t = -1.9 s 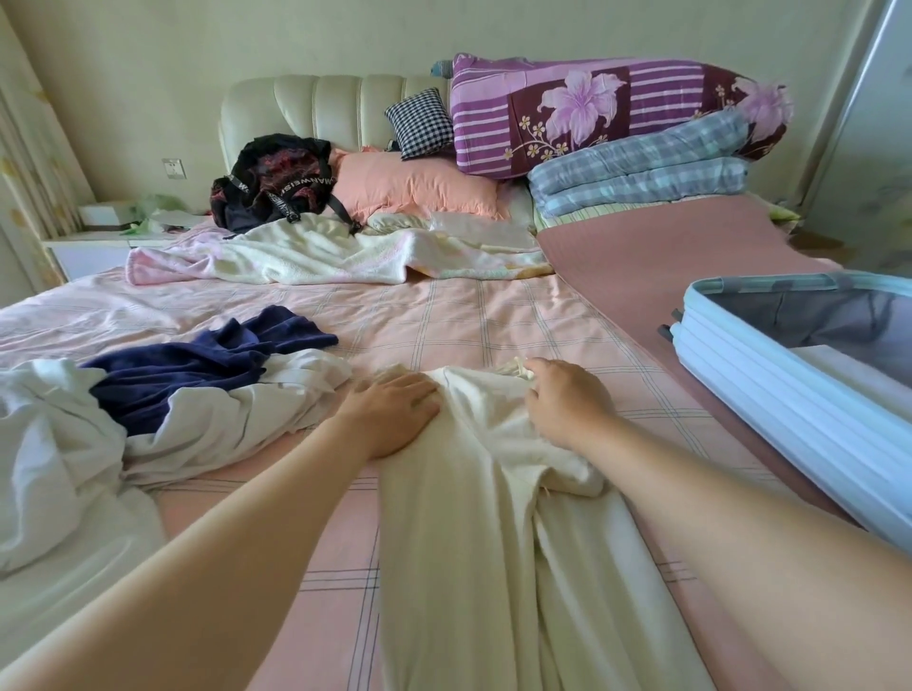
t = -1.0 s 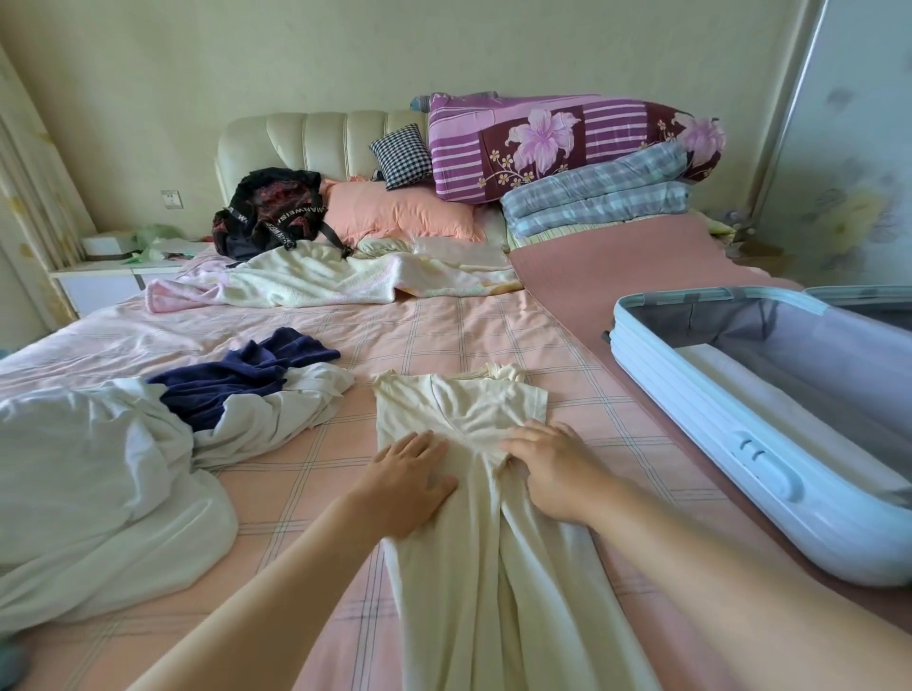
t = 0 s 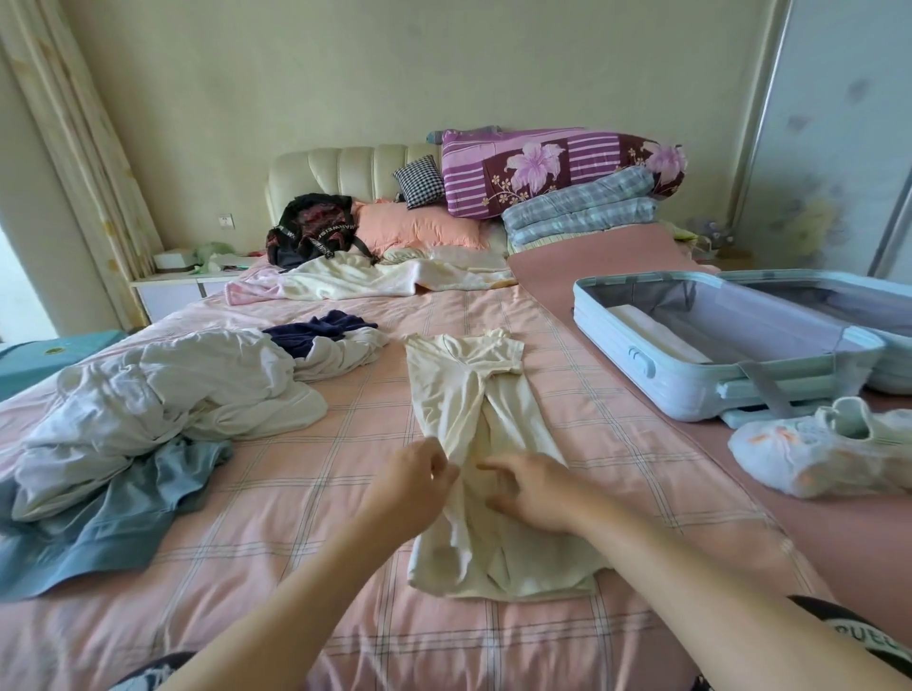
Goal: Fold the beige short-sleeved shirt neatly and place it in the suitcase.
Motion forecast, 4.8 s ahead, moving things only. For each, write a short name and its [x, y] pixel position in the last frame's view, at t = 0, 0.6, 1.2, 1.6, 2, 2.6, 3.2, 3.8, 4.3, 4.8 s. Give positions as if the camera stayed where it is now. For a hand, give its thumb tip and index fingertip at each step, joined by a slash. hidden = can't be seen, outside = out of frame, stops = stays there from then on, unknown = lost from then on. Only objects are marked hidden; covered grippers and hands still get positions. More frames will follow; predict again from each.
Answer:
beige short-sleeved shirt: [482, 453] [501, 451] [485, 445] [494, 481] [480, 454] [483, 453] [488, 450] [480, 435] [480, 430] [487, 431]
left hand: [455, 461]/[441, 472] [525, 519]/[521, 492] [478, 531]/[457, 543] [455, 525]/[455, 536] [437, 415]/[436, 389] [483, 502]/[480, 467] [439, 553]/[428, 533] [421, 503]/[418, 518] [407, 392]/[412, 382] [456, 434]/[453, 418]
right hand: [482, 497]/[475, 457] [545, 474]/[548, 440] [560, 563]/[531, 521] [574, 520]/[579, 514] [521, 420]/[510, 403] [537, 463]/[544, 461] [602, 531]/[618, 528] [565, 492]/[549, 494] [544, 391]/[537, 396] [540, 403]/[542, 402]

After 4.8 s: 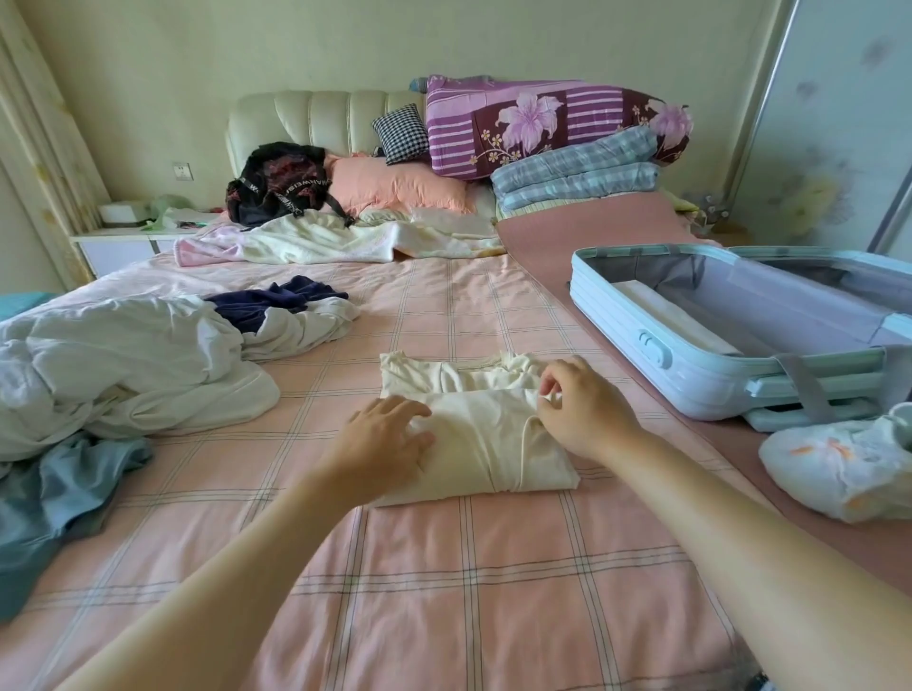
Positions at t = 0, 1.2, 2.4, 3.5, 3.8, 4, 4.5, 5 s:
beige short-sleeved shirt: [473, 430] [478, 451] [472, 448] [481, 424] stops
left hand: [435, 435]/[432, 413] [439, 457]/[403, 474] [439, 477]/[433, 420] [444, 376]/[445, 354] [455, 411]/[441, 374] [456, 421]/[438, 376] [454, 421]/[441, 395] [510, 467]/[486, 390]
right hand: [538, 398]/[541, 396] [569, 445]/[582, 453] [523, 431]/[523, 389] [542, 388]/[533, 374] [527, 381]/[548, 398] [549, 373]/[553, 387] [531, 373]/[524, 360] [565, 417]/[575, 429]

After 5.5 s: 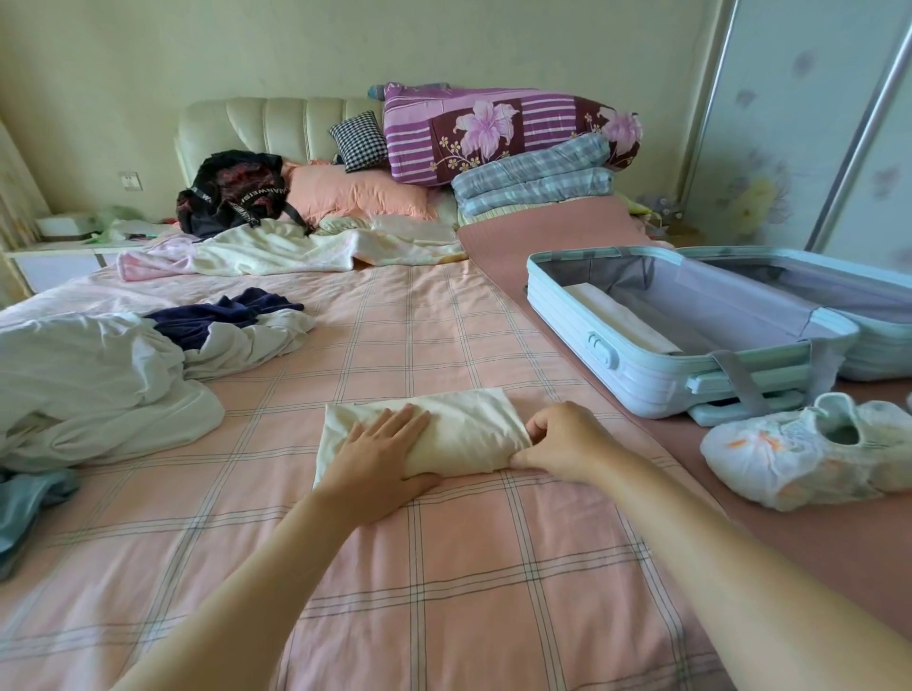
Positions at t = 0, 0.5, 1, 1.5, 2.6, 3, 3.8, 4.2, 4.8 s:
beige short-sleeved shirt: [426, 437] [427, 433] [409, 408] [407, 467] [335, 463] [336, 464] [325, 480] [334, 471] [416, 464]
left hand: [440, 476]/[426, 408] [383, 478]/[409, 415] [336, 393]/[334, 364] [329, 426]/[334, 394] [283, 369]/[320, 389] [308, 428]/[341, 405] [312, 431]/[307, 410] [331, 384]/[329, 405] [476, 465]/[483, 441]
right hand: [504, 463]/[535, 457] [504, 438]/[487, 376] [488, 401]/[483, 396] [449, 418]/[447, 374] [335, 415]/[358, 336] [332, 443]/[337, 387] [316, 533]/[321, 422] [313, 452]/[337, 396] [492, 439]/[511, 418]

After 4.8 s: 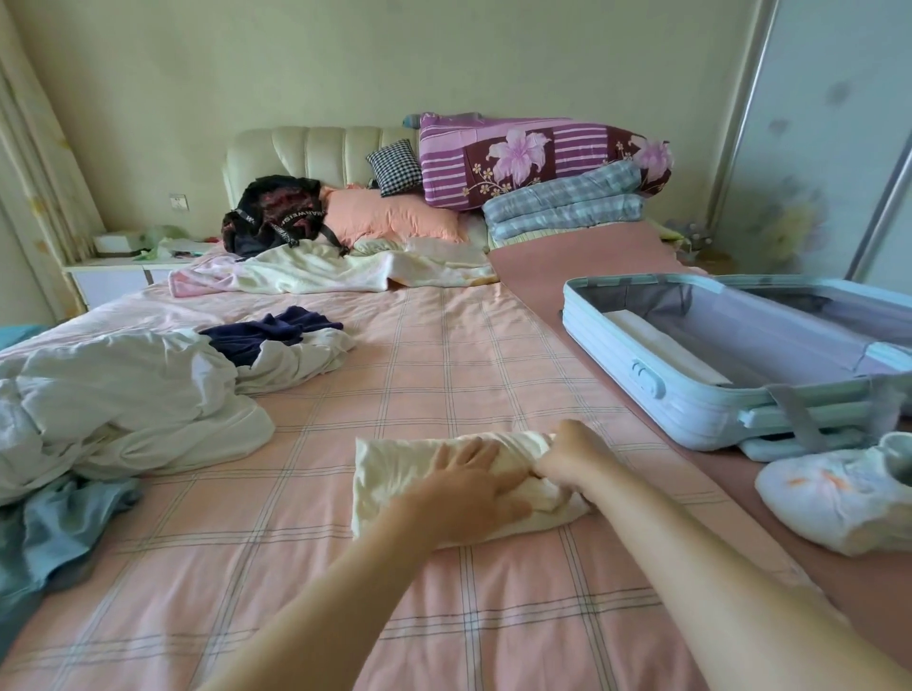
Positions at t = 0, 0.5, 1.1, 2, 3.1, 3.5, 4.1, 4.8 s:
beige short-sleeved shirt: [463, 487] [459, 492] [446, 491] [429, 495] [334, 501] [364, 482] [401, 490] [443, 466]
left hand: [526, 492]/[530, 466] [474, 449]/[489, 436] [484, 456]/[489, 439] [452, 468]/[454, 428] [317, 466]/[327, 434] [357, 484]/[358, 491] [400, 462]/[403, 426] [417, 478]/[434, 437]
right hand: [539, 465]/[556, 444] [524, 439]/[512, 439] [518, 432]/[521, 408] [475, 470]/[473, 471] [357, 482]/[359, 441] [390, 462]/[379, 424] [416, 470]/[416, 431] [490, 466]/[459, 446]

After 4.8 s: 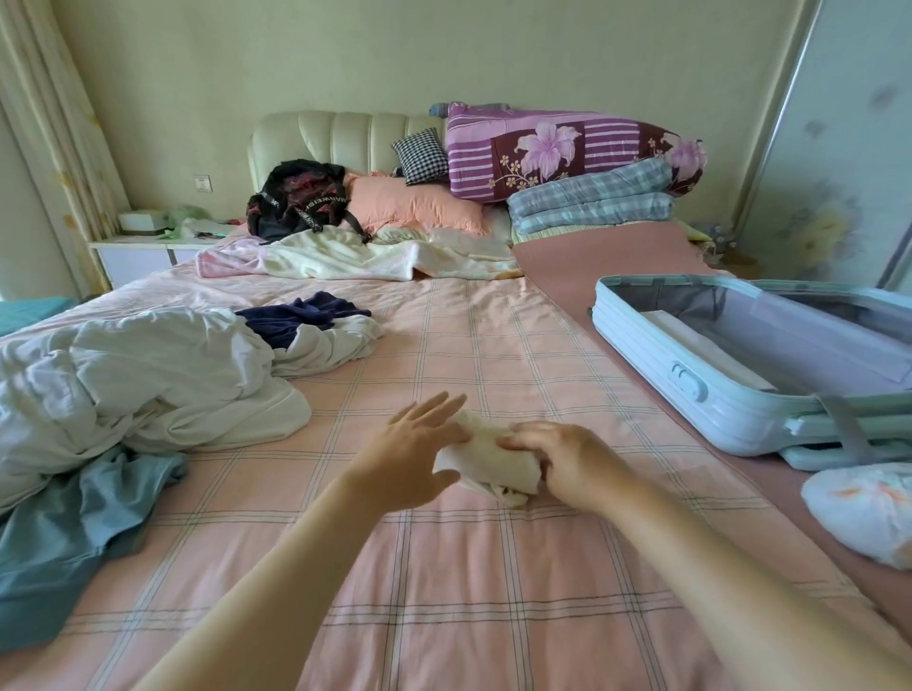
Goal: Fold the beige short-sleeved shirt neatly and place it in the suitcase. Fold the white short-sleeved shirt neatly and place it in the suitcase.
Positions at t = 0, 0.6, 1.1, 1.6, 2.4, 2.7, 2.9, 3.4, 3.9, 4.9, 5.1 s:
beige short-sleeved shirt: [489, 459] [478, 439] [482, 426] [697, 310] [781, 377] [787, 384] [790, 386] [787, 388] [763, 373] stops
white short-sleeved shirt: [150, 380] [150, 380] [150, 380] [150, 380] hidden hidden hidden hidden hidden [178, 397] [173, 396]
left hand: [459, 469]/[475, 430] [460, 464]/[469, 404] [481, 445]/[475, 399] [677, 329]/[685, 287] [738, 347]/[731, 347] [749, 352]/[739, 344] [754, 364]/[743, 367] [771, 388]/[749, 362] [703, 310]/[693, 293] [114, 376]/[139, 365] [93, 332]/[118, 330]
right hand: [533, 460]/[500, 439] [515, 448]/[484, 403] [514, 462]/[494, 416] [708, 362]/[694, 295] [771, 366]/[759, 351] [782, 383]/[759, 352] [793, 384]/[756, 351] [772, 384]/[753, 350] [731, 315]/[711, 302] [185, 403]/[183, 360] [172, 356]/[159, 370]

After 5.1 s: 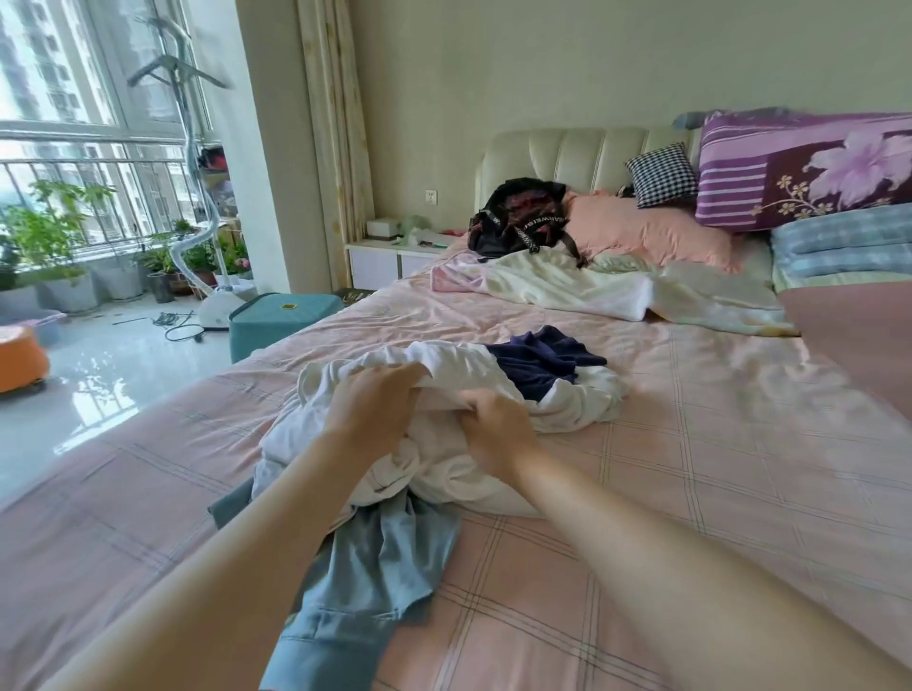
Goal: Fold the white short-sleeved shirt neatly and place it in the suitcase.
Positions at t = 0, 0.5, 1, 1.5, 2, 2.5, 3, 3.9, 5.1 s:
white short-sleeved shirt: [416, 413] [486, 436] [601, 489] [590, 528] [657, 557] [697, 598] [706, 605] [790, 602] [831, 580]
left hand: [410, 379]/[423, 375] [592, 451]/[592, 426] [760, 579]/[758, 575] [552, 561]/[559, 546] [747, 588]/[800, 604] [640, 540]/[644, 466] [691, 520]/[687, 520] [656, 442]/[643, 440] [832, 652]/[812, 671]
right hand: [460, 407]/[446, 418] [685, 428]/[665, 438] [873, 590]/[842, 546] [690, 621]/[617, 569] [809, 586]/[777, 560] outside/[908, 594] outside outside outside

